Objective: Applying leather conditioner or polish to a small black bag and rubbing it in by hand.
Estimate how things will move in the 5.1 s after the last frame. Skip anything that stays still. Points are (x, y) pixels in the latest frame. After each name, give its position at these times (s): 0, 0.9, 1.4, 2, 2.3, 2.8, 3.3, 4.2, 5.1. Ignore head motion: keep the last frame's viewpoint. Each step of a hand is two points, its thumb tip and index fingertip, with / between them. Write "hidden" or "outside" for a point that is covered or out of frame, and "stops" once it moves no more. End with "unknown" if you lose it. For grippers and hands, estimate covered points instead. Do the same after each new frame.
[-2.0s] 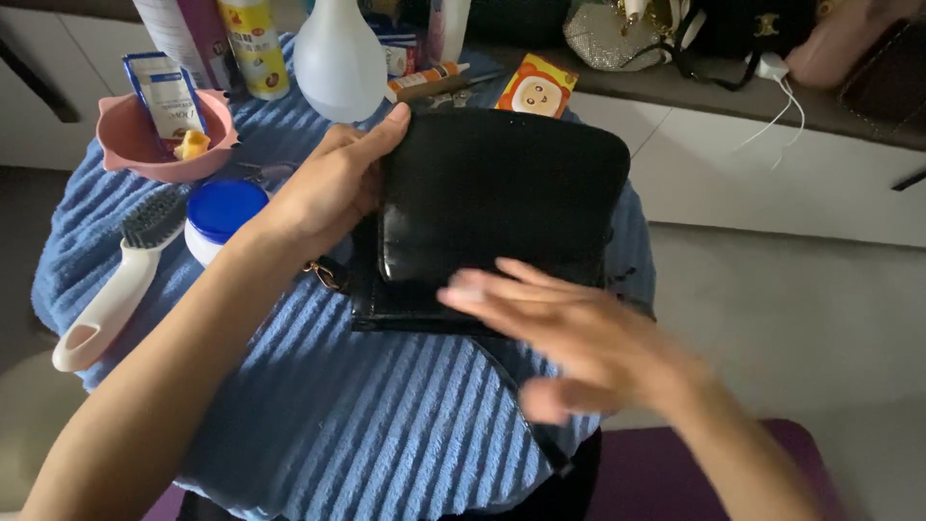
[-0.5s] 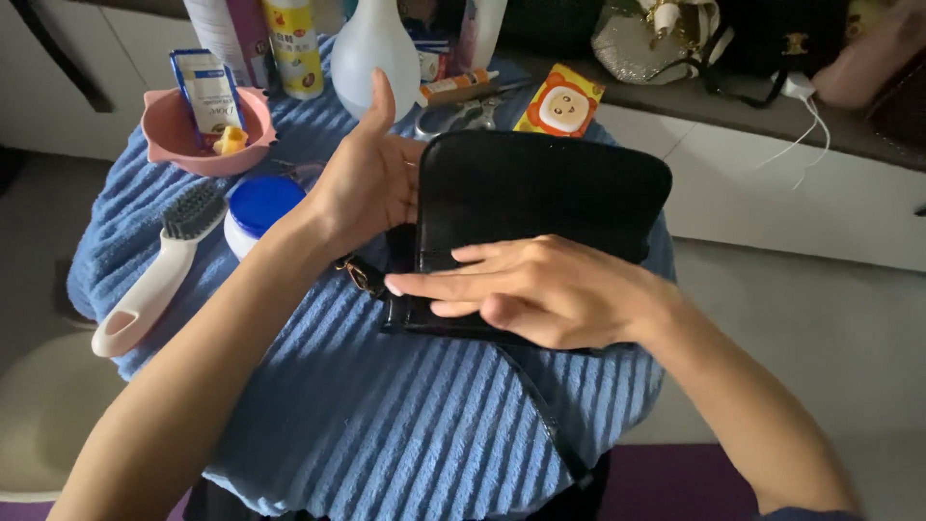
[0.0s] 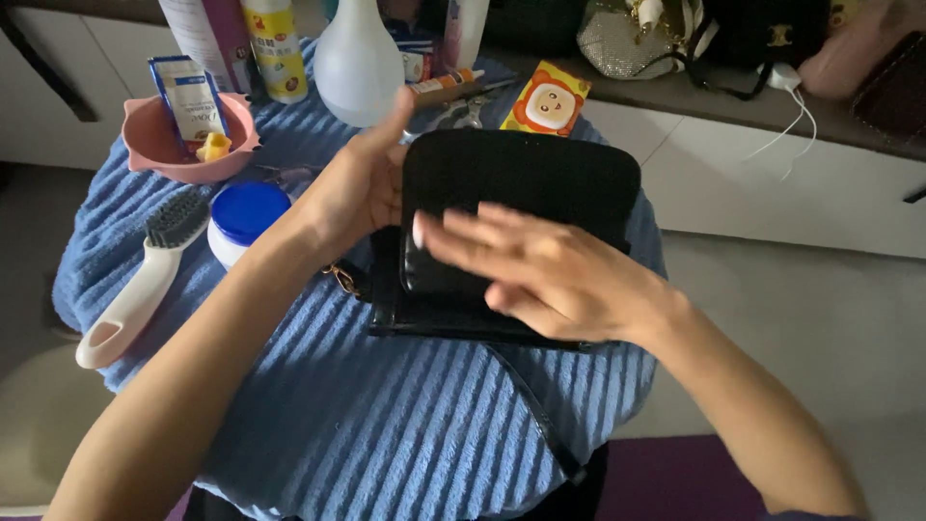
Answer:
left hand: (400, 106)/(459, 181) (430, 125)/(453, 161) (438, 138)/(446, 192) (443, 152)/(413, 208) (446, 154)/(415, 211) (442, 151)/(447, 186) (431, 138)/(452, 162) (411, 146)/(427, 150) (353, 76)/(457, 182)
right hand: (484, 295)/(431, 229) (546, 260)/(498, 191) (623, 323)/(555, 279) (664, 373)/(634, 277) (636, 252)/(643, 139) (663, 419)/(653, 314) (534, 380)/(471, 285) (534, 352)/(492, 236) (440, 225)/(420, 96)

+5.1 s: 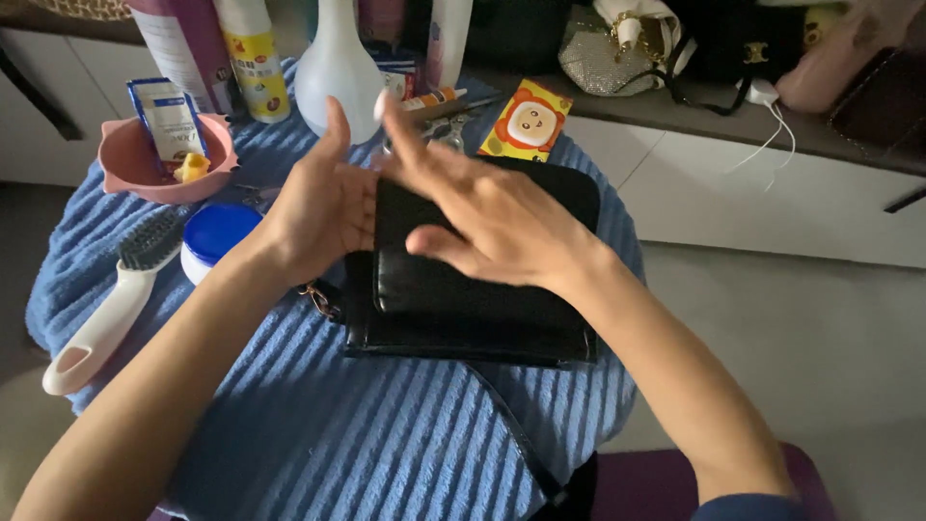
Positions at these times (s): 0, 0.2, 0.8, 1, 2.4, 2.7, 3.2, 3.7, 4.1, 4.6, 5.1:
left hand: (328, 102)/(436, 202) (311, 99)/(417, 210) (341, 104)/(429, 202) (345, 111)/(429, 205) (405, 166)/(440, 198) (407, 163)/(437, 201) (408, 169)/(443, 196) (410, 168)/(441, 190) (408, 172)/(434, 192) stops
right hand: (413, 249)/(391, 122) (417, 273)/(394, 149) (434, 273)/(409, 148) (428, 343)/(372, 248) (539, 437)/(488, 357) (527, 288)/(518, 175) (587, 427)/(548, 346) (554, 323)/(541, 228) (617, 417)/(593, 335) (458, 446)/(391, 345) (585, 434)/(529, 355)

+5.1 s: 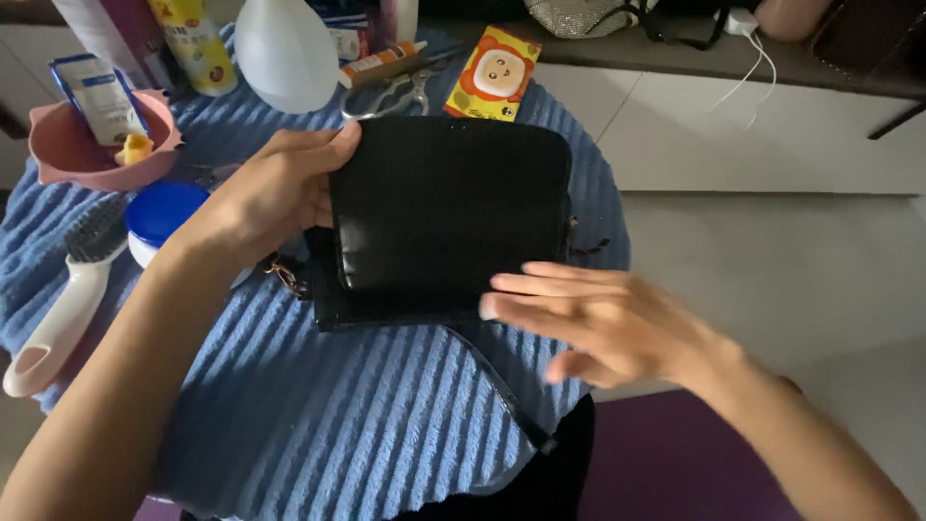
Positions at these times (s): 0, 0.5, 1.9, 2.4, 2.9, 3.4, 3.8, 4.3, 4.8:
left hand: (348, 132)/(389, 155) (346, 131)/(388, 163) (348, 130)/(380, 174) (351, 126)/(393, 164) (351, 129)/(379, 174) (341, 131)/(374, 173) (328, 167)/(348, 147) (306, 79)/(381, 134) (261, 67)/(375, 177)
right hand: (554, 381)/(493, 309) (426, 386)/(344, 308) (392, 362)/(365, 223) (391, 325)/(461, 192) (415, 262)/(497, 141) (381, 246)/(452, 103) (313, 323)/(308, 168) (357, 303)/(425, 154) (341, 227)/(375, 84)

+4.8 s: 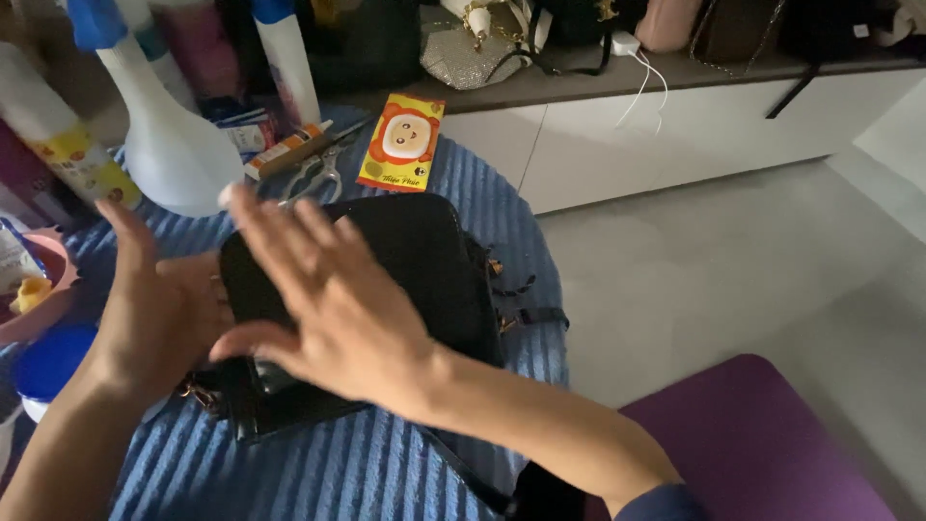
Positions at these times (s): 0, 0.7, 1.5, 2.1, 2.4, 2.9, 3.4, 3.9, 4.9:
small black leather bag: (357, 308) (350, 306) (351, 299) (352, 298) (354, 298) (347, 303) (346, 297) (353, 292) (340, 298)
left hand: (116, 203)/(280, 272) (107, 200)/(230, 306) (169, 208)/(263, 219) (218, 228)/(288, 262) (226, 223)/(287, 272) (210, 227)/(285, 254) (221, 215)/(280, 264) (205, 221)/(254, 244) (210, 221)/(268, 279)
right hand: (219, 352)/(234, 200) (170, 451)/(130, 285) (213, 443)/(189, 282) (347, 386)/(383, 228) (273, 370)/(283, 210) (381, 393)/(405, 245) (355, 326)/(391, 176) (333, 414)/(362, 259) (297, 364)/(338, 221)

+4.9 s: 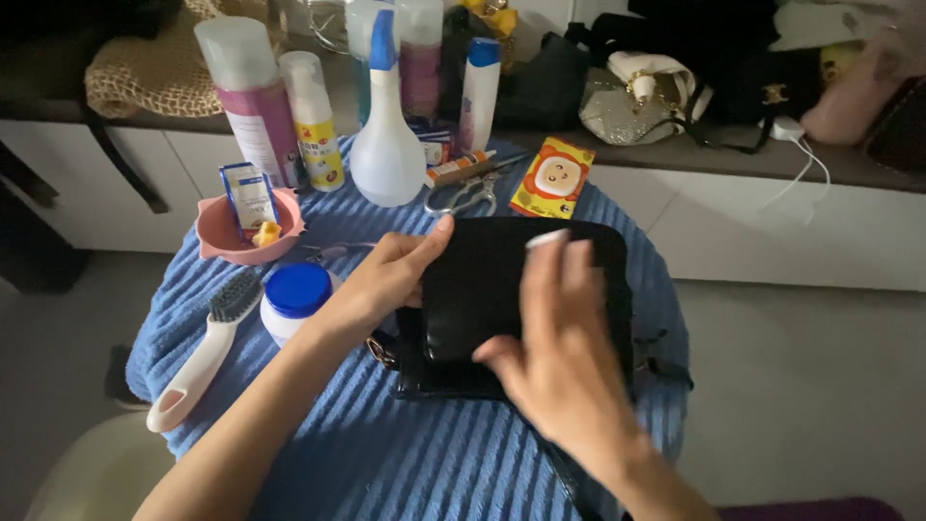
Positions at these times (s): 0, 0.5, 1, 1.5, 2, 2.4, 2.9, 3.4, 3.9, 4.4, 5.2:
left hand: (444, 224)/(461, 278) (449, 221)/(476, 264) (446, 223)/(468, 256) (438, 228)/(465, 263) (445, 228)/(471, 261) (448, 234)/(473, 261) (449, 234)/(473, 263) (447, 216)/(474, 257) (440, 220)/(471, 274) (411, 210)/(469, 249) (362, 186)/(447, 262)
right hand: (477, 353)/(542, 247) (490, 381)/(539, 278) (545, 429)/(525, 316) (637, 396)/(612, 312) (542, 472)/(493, 375) (600, 471)/(549, 383) (563, 517)/(507, 410) (668, 426)/(612, 327) (636, 381)/(587, 306) (526, 380)/(536, 251) (398, 390)/(407, 258)

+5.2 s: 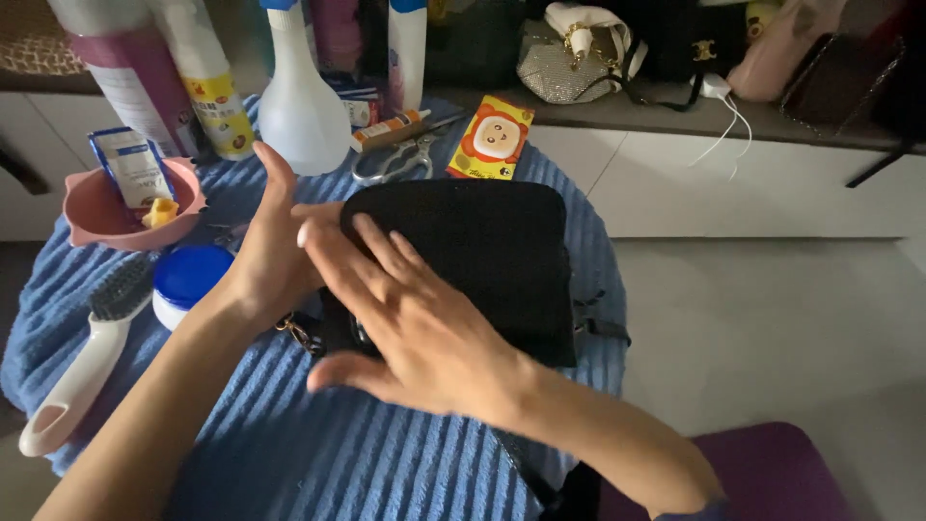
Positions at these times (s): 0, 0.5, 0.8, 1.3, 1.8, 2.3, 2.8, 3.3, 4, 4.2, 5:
small black leather bag: (449, 275) (448, 277) (450, 276) (450, 280) (449, 283) (449, 284) (449, 284) (451, 278) (456, 218) (444, 200) (443, 200)
left hand: (262, 145)/(374, 232) (265, 147)/(405, 204) (258, 147)/(398, 198) (265, 150)/(401, 207) (306, 164)/(400, 210) (350, 186)/(397, 228) (356, 194)/(382, 200) (477, 416)/(509, 311) (474, 237)/(481, 235) (476, 215)/(468, 188) (370, 162)/(365, 120)
right hand: (319, 377)/(320, 228) (415, 338)/(487, 226) (362, 396)/(328, 282) (381, 426)/(422, 285) (506, 439)/(458, 344) (419, 483)/(355, 379) (630, 435)/(591, 341) (809, 412)/(777, 299) (738, 301)/(727, 238) (707, 277)/(714, 218) (562, 256)/(550, 189)

